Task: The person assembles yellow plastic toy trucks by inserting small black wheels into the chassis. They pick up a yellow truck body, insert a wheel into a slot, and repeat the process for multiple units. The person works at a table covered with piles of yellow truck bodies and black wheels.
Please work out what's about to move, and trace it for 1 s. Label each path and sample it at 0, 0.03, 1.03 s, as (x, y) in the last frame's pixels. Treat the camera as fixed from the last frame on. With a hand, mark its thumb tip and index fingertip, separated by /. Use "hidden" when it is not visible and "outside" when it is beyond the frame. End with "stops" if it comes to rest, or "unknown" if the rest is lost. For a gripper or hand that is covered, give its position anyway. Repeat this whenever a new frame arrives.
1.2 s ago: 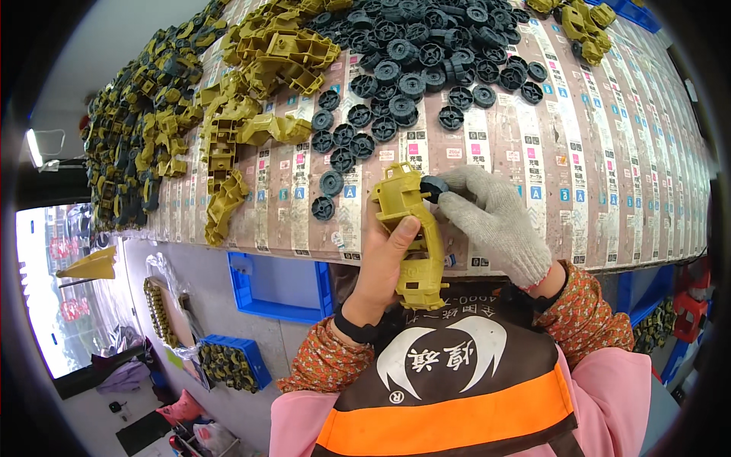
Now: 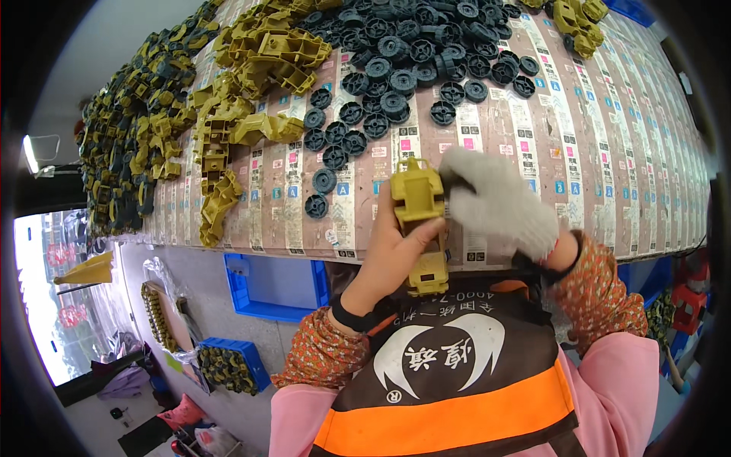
yellow toy truck body: (420, 226) (417, 225) (371, 209)
small black wheel: (443, 183) (441, 182) (362, 161)
small black wheel: (442, 113) (442, 113) (428, 225)
left hand: (438, 218)/(412, 182) (435, 212)/(410, 179) (365, 184)/(355, 173)
right hand: (457, 183)/(449, 167) (458, 169)/(450, 154) (439, 239)/(430, 215)

